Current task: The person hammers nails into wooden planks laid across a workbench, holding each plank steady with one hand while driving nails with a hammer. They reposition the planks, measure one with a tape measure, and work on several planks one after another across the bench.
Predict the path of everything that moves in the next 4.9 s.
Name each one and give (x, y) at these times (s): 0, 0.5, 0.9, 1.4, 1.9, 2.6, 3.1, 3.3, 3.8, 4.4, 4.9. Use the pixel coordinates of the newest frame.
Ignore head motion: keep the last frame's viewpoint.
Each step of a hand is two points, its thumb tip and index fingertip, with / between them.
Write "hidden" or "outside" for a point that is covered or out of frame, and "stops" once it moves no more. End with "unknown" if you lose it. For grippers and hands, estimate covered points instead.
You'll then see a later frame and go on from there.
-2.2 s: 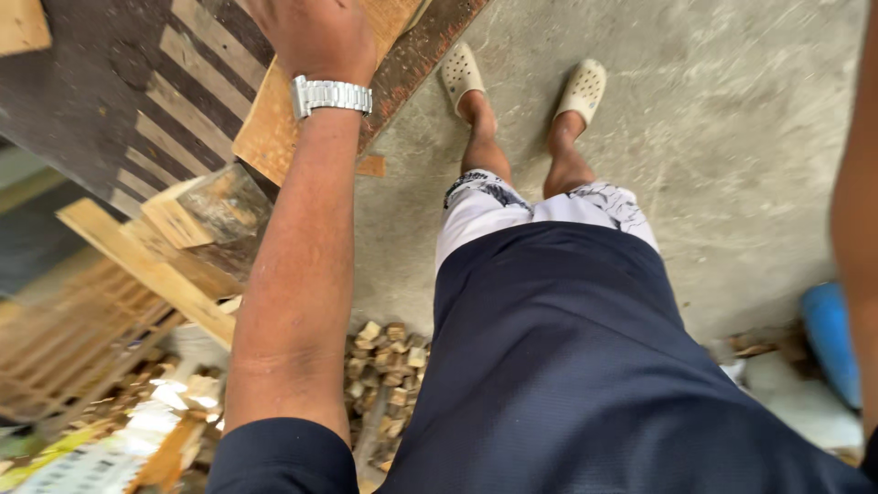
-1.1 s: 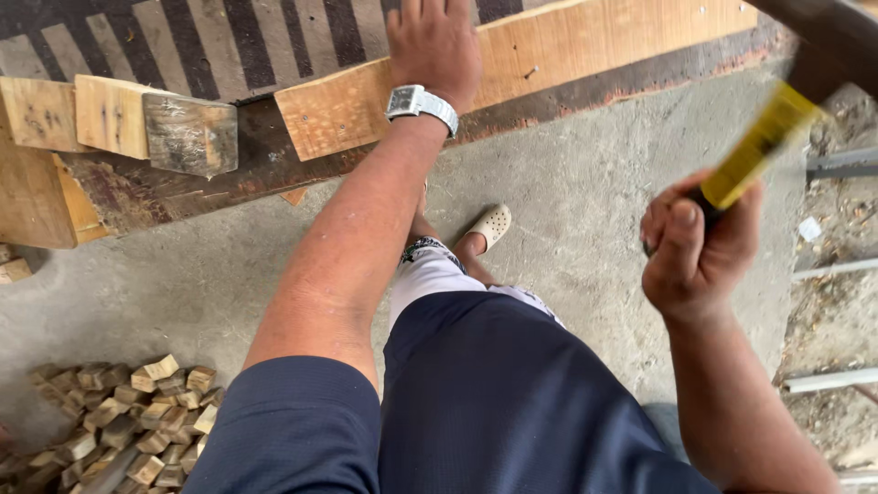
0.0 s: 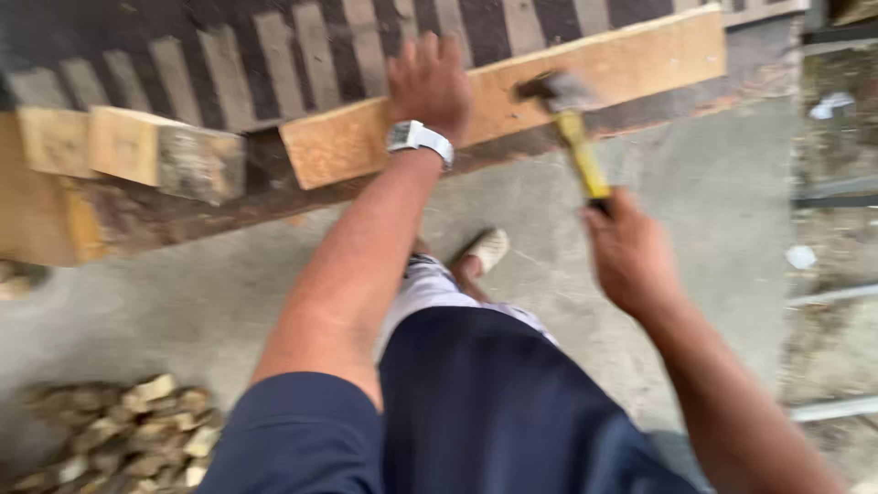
yellow and black claw hammer: (579, 148) (627, 199) (559, 172) (563, 162) (557, 163) (560, 163) (561, 163) (561, 161) (562, 166) (572, 147) (570, 148)
steel nail: hidden hidden hidden (438, 69) (459, 107) (457, 109) (478, 88) (485, 73) (501, 89) stops
left hand: (457, 74)/(446, 37) (460, 65)/(458, 47) (458, 74)/(456, 48) (438, 78)/(440, 49) (451, 98)/(455, 90) (457, 86)/(451, 91) (471, 98)/(470, 46) (483, 80)/(491, 80) (501, 93)/(502, 89) stops
right hand: (595, 207)/(603, 210) (581, 216)/(596, 214) (564, 217)/(583, 221) (558, 215)/(573, 223) (552, 213)/(565, 223) (554, 214)/(565, 222) (554, 213)/(566, 220) (556, 214)/(566, 221) (555, 216)/(567, 227) (568, 205)/(581, 211) (564, 207)/(579, 206)

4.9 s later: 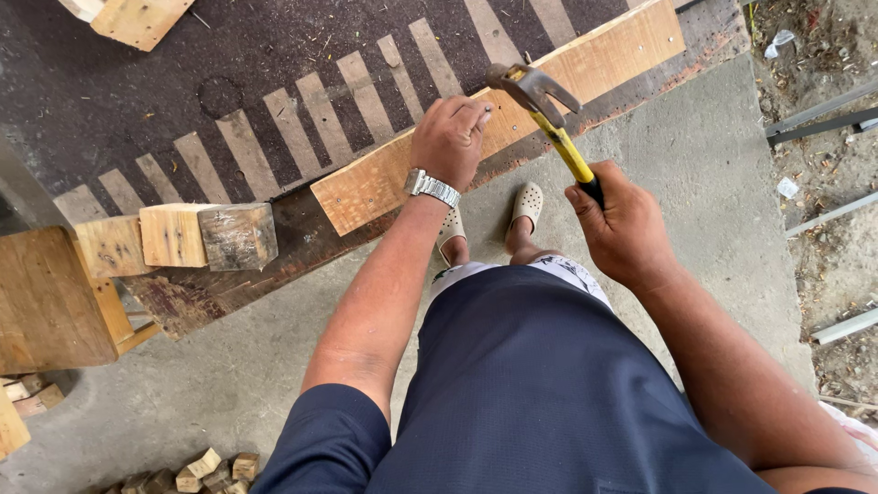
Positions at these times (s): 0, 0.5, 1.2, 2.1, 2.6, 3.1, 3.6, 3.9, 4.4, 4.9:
yellow and black claw hammer: (562, 141) (571, 153) (595, 134) outside outside (781, 171) (545, 157) (519, 167) (501, 147) outside
light wooden plank: (501, 117) (501, 117) (492, 117) (492, 120) (493, 119) (497, 121) (501, 127) (485, 141) (488, 123) (489, 137)
left hand: (486, 112)/(487, 107) (485, 114)/(488, 110) (433, 103)/(423, 115) (437, 105)/(428, 124) (434, 107)/(428, 120) (438, 110)/(427, 122) (432, 112)/(424, 124) (416, 126)/(409, 131) (395, 118)/(386, 128) (396, 136)/(391, 138)
right hand: (571, 192)/(582, 188) (572, 192)/(584, 191) (577, 182)/(582, 181) (777, 197)/(734, 185) (707, 213)/(688, 206) (662, 174)/(642, 189) (560, 196)/(576, 194) (550, 210)/(552, 203) (559, 191)/(563, 184) (613, 31)/outside

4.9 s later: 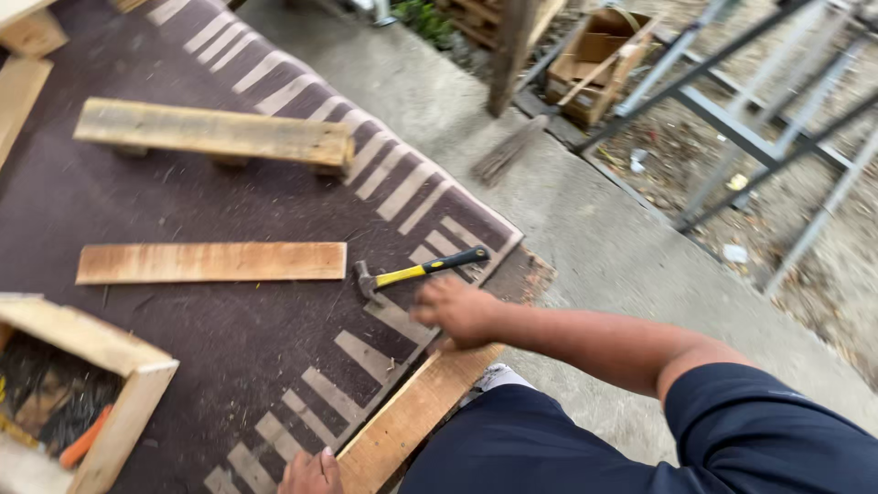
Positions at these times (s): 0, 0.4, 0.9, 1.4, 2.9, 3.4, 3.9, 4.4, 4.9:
light wooden plank: (405, 419) (376, 425) (317, 431) (264, 194) hidden hidden hidden hidden hidden
dark weathered wood block: outside outside outside outside outside outside (362, 477) (357, 484) (358, 488)
left hand: (329, 452)/(328, 451) (311, 440)/(310, 455) (230, 466)/(213, 458) outside outside outside outside outside outside
right hand: (431, 357)/(408, 316) (447, 398)/(385, 361) (441, 347)/(375, 327) (298, 220)/(255, 185) outside outside outside/(338, 457) outside/(305, 493) outside/(302, 492)

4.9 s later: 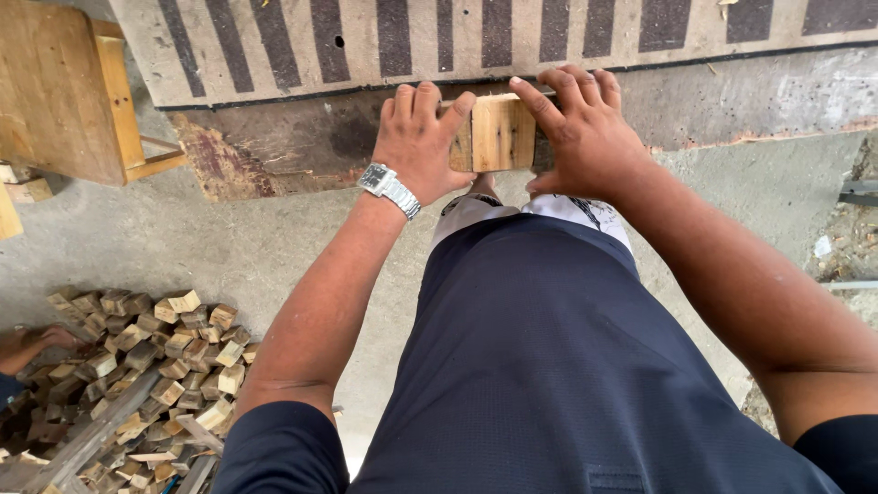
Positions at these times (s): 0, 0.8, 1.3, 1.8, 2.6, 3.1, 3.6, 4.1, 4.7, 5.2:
dark weathered wood block: (551, 134) (702, 105) (707, 103) (698, 110) (728, 104) (725, 106) (729, 103) (730, 108) (742, 112) (742, 112)
pale yellow wood block: (502, 133) (499, 129) (499, 129) (501, 119) (499, 122) (499, 122) (540, 118) (555, 123) stops
tan wood block: (449, 140) (423, 142) (406, 142) (393, 136) (393, 136) (393, 136) (393, 136) (393, 136) (390, 142) (372, 151)
left hand: (470, 180)/(468, 94) (400, 194)/(405, 104) (392, 192)/(372, 98) (525, 164)/(478, 85) (523, 164)/(475, 80) (522, 164)/(477, 79) (526, 168)/(537, 69) (521, 174)/(530, 57) (403, 193)/(355, 94) (378, 195)/(334, 122)
right hand: (530, 189)/(519, 80) (717, 150)/(745, 63) (730, 154)/(752, 56) (674, 133)/(771, 66) (777, 145)/(777, 48) (757, 146)/(783, 64) (765, 144)/(788, 64) (764, 153)/(794, 71) (754, 58)/outside unknown

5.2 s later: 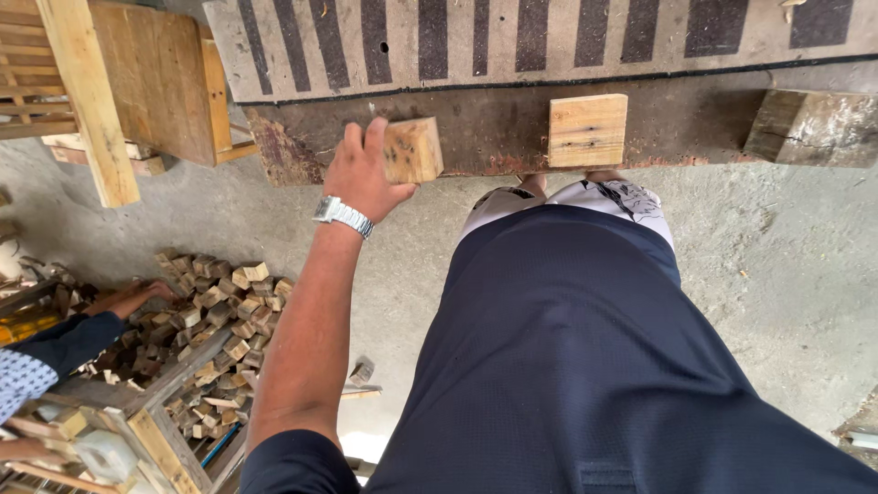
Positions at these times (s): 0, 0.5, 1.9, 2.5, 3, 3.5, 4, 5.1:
reddish wooden plank: hidden hidden (562, 120) (627, 142) (630, 139) (651, 136) (655, 135) (647, 137)
dark weathered wood block: (812, 128) (812, 128) (812, 128) (804, 118) (761, 118) (776, 117) stops
left hand: (414, 190)/(378, 122) (392, 183)/(413, 122) (418, 190)/(363, 109) (720, 170)/(787, 64) (734, 152)/(793, 62) (740, 159)/(805, 74) (742, 161)/(809, 78) (744, 159)/(815, 69)

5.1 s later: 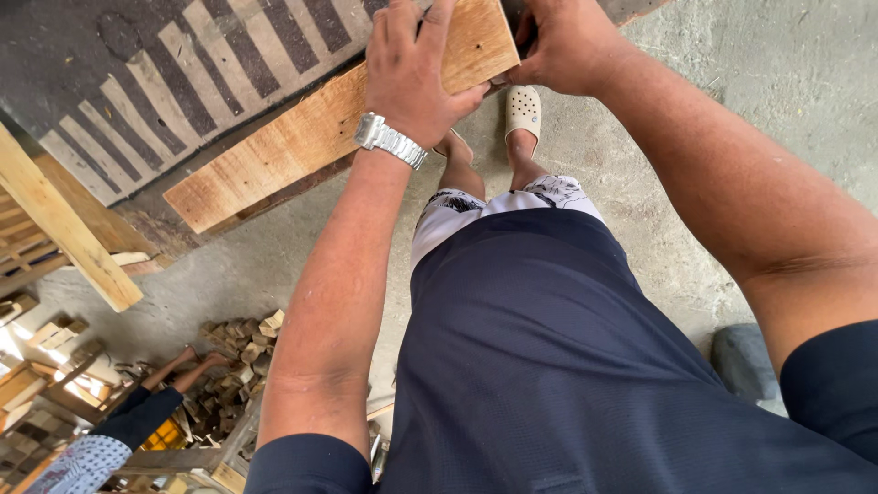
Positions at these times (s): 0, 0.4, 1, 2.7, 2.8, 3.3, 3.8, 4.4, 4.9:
yellow and black claw hammer: hidden hidden (642, 84) (578, 181) (588, 189) (557, 169) (556, 150) (590, 149) (692, 209)
steel nail: hidden hidden (414, 41) hidden hidden (491, 53) stops
left hand: (481, 89)/outside (417, 59)/outside (415, 42)/(428, 25) unknown

